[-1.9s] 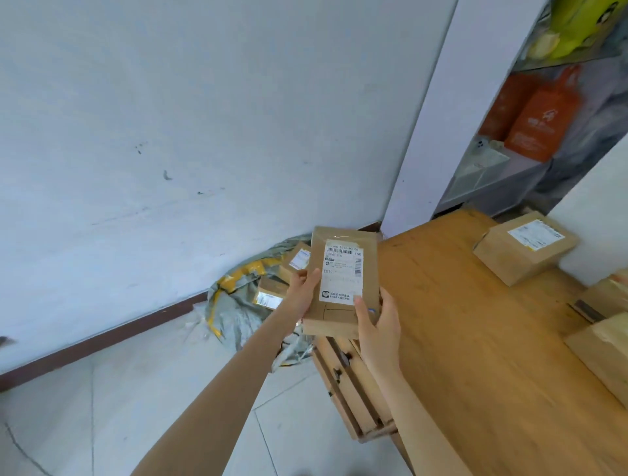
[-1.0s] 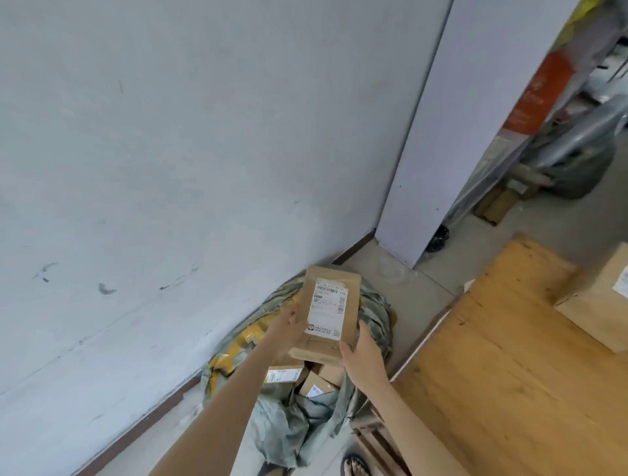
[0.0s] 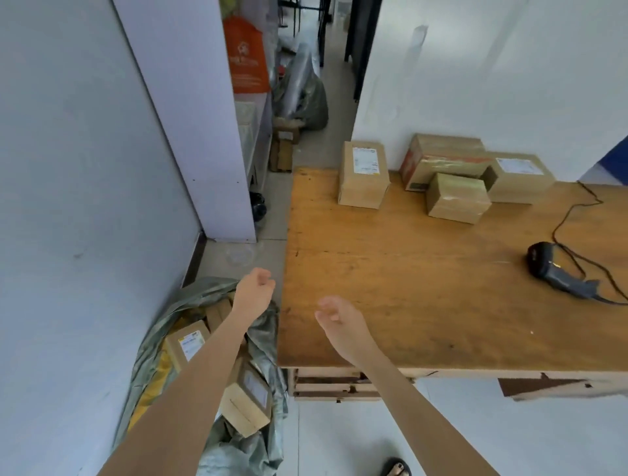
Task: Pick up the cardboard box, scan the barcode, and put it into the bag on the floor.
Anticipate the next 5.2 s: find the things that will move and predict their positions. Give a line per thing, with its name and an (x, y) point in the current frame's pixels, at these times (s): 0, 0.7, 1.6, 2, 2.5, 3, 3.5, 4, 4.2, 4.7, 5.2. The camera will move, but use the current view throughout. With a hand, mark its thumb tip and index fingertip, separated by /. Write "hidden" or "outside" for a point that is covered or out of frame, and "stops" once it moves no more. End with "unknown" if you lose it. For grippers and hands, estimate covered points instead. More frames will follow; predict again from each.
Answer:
small cardboard box with yellowish tape: (457, 198) (457, 198) (457, 203) (491, 217) (515, 246) (524, 250) (501, 249) (501, 237) (492, 237) (501, 222) (507, 223)
black corded barcode scanner: (557, 273) (557, 273) (557, 273) (557, 273) (557, 273) (557, 273) (557, 273) (552, 273) (569, 252) outside (627, 234)
left hand: (271, 281)/(270, 276) (444, 247)/(434, 239) (463, 205)/(441, 193) (518, 193)/(494, 204) (558, 223)/(493, 224) (568, 273)/(505, 268) (541, 262)/(491, 256) (545, 248)/(487, 246) (534, 250)/(474, 244) (535, 247)/(484, 230) (538, 250)/(488, 232)
right hand: (317, 309)/(315, 301) (510, 259)/(503, 256) (490, 205)/(491, 188) (525, 190)/(523, 193) (543, 201)/(531, 214) (549, 192)/(517, 209) (546, 208)/(534, 203) (552, 279)/(548, 261) (567, 256)/(562, 248) outside outside/(618, 225)

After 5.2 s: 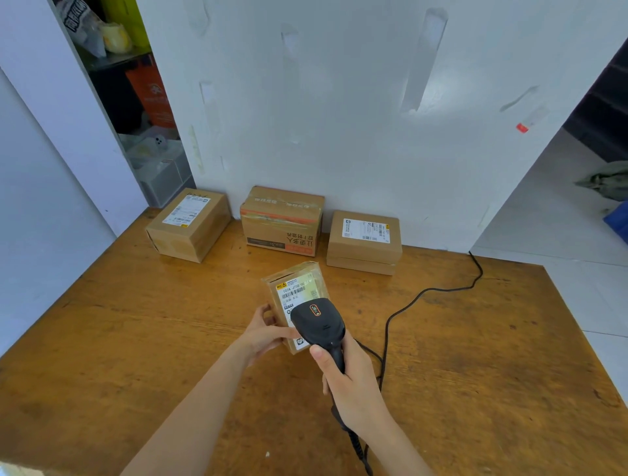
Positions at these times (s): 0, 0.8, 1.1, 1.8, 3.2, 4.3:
small cardboard box with yellowish tape: (298, 299) (227, 326) (126, 362) outside outside hidden
black corded barcode scanner: (329, 343) (343, 371) stops
left hand: (299, 341)/(276, 307) (234, 351)/(201, 334) (128, 395)/(104, 374) outside outside (225, 249)/(222, 230)
right hand: (312, 346)/(311, 330) (308, 361)/(335, 334) (156, 370)/(171, 338) outside outside (271, 257)/(286, 246)

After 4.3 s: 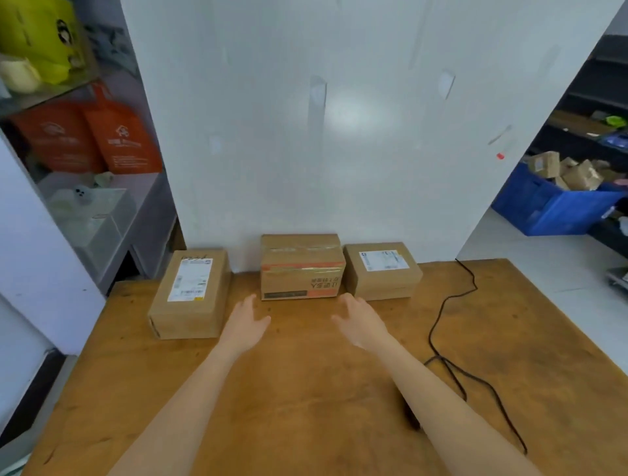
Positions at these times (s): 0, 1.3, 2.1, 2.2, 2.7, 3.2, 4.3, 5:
large cardboard box with red and black print: (301, 266) (317, 336) (360, 361) (365, 360) (359, 346) (360, 348) (364, 349) (355, 385)
black corded barcode scanner: (410, 412) (410, 412) (426, 410) (423, 413) (448, 374) (454, 388) (443, 386) (437, 422)
left hand: (270, 316)/(253, 293) (280, 323)/(262, 334) (357, 324)/(313, 311) (363, 323)/(318, 307) (350, 316)/(312, 300) (360, 318)/(319, 295) (352, 316)/(319, 298) (319, 344)/(278, 343)
right hand: (334, 314)/(339, 296) (369, 348)/(368, 325) (433, 427)/(436, 383) (435, 437)/(435, 392) (453, 382)/(443, 375) (482, 402)/(440, 389) (434, 393)/(447, 391) (402, 387)/(387, 351)

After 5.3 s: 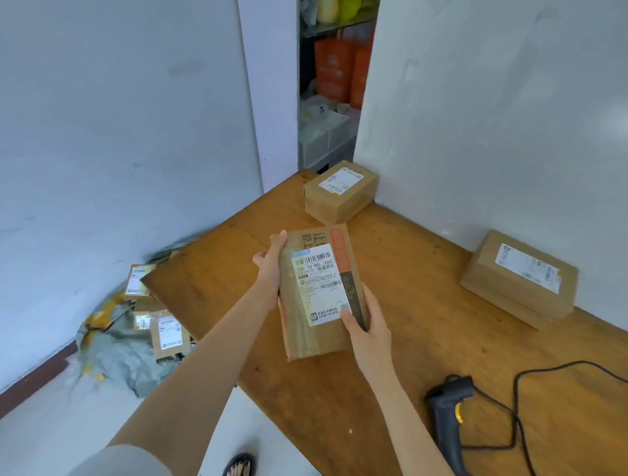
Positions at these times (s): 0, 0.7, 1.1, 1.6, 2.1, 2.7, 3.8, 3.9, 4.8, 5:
large cardboard box with red and black print: (319, 291) (57, 262) (75, 224) (93, 241) (93, 241) hidden hidden hidden hidden hidden
flat cardboard box with white and yellow label: (520, 278) (520, 278) (520, 278) (520, 278) (520, 278) (520, 278) (520, 278) (520, 278) (463, 275) (418, 271)
left hand: (288, 233)/(277, 252) (27, 252)/(40, 251) (59, 229)/(62, 221) (77, 228)/(78, 225) (128, 226)/(135, 227) (235, 259)/(242, 264) (443, 268)/(442, 260) (453, 271)/(454, 255) (435, 249)/(429, 261) (382, 242)/(378, 271)
right hand: (342, 308)/(358, 282) (78, 270)/(100, 248) (85, 233)/(104, 219) (113, 239)/(124, 239) (108, 248)/(119, 246) (229, 285)/(228, 282) (484, 295)/(486, 292) (506, 299)/(513, 294) (501, 287)/(518, 295) (450, 265)/(479, 272)

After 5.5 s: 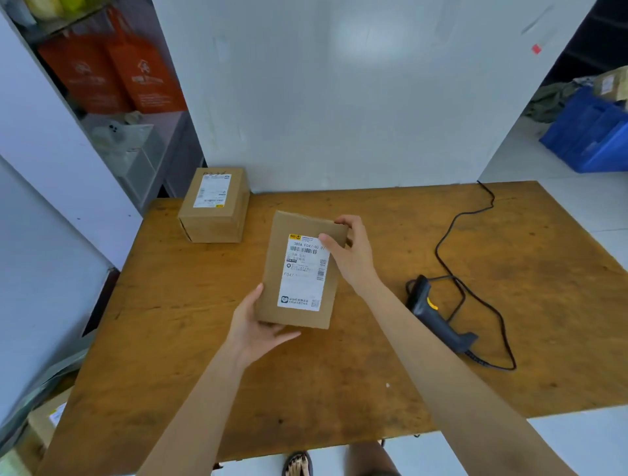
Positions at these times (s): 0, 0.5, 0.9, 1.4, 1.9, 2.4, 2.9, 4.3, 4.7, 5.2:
flat cardboard box with white and yellow label: (302, 270) (325, 291) (318, 281) (324, 282) (314, 275) (310, 276) (311, 275) (232, 289) (22, 376) outside
black corded barcode scanner: (435, 318) (435, 318) (427, 311) (424, 311) (399, 278) (341, 307) (338, 308) (378, 333) stops
left hand: (272, 286)/(280, 288) (314, 327)/(300, 302) (310, 314)/(302, 296) (314, 314)/(302, 292) (306, 304)/(292, 286) (308, 308)/(290, 281) (308, 307)/(290, 281) (232, 322)/(214, 297) (19, 405)/outside outside
right hand: (321, 235)/(334, 223) (336, 242)/(346, 225) (419, 284)/(429, 274) (414, 324)/(428, 302) (391, 284)/(386, 280) (335, 311)/(327, 316) (334, 314)/(326, 315) (264, 292)/(270, 268) (73, 372)/(56, 346) outside

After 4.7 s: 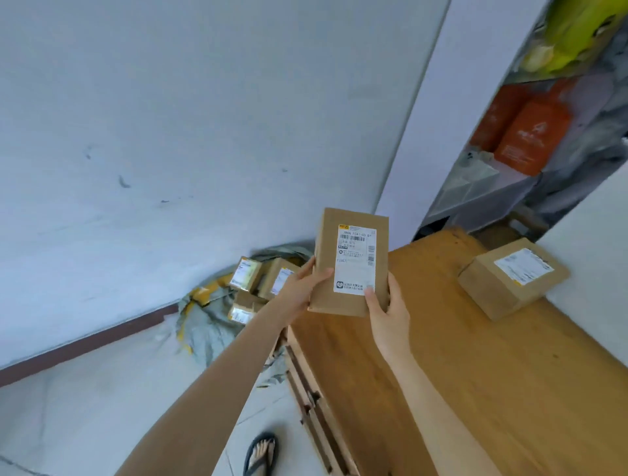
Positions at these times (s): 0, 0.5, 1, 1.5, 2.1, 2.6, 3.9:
flat cardboard box with white and yellow label: (350, 262) (229, 248) (201, 276) (206, 299) (223, 305) (290, 272) (290, 272)
left hand: (334, 271)/(324, 256) (202, 241)/(199, 238) (176, 260)/(173, 259) (187, 290)/(183, 289) (204, 297)/(199, 296) (204, 251)/(206, 259) (454, 280)/(458, 262)
right hand: (366, 286)/(376, 266) (229, 249)/(238, 239) (199, 264)/(211, 259) (206, 289)/(215, 284) (224, 295)/(233, 288) (220, 253)/(227, 249) (523, 328)/(532, 313)

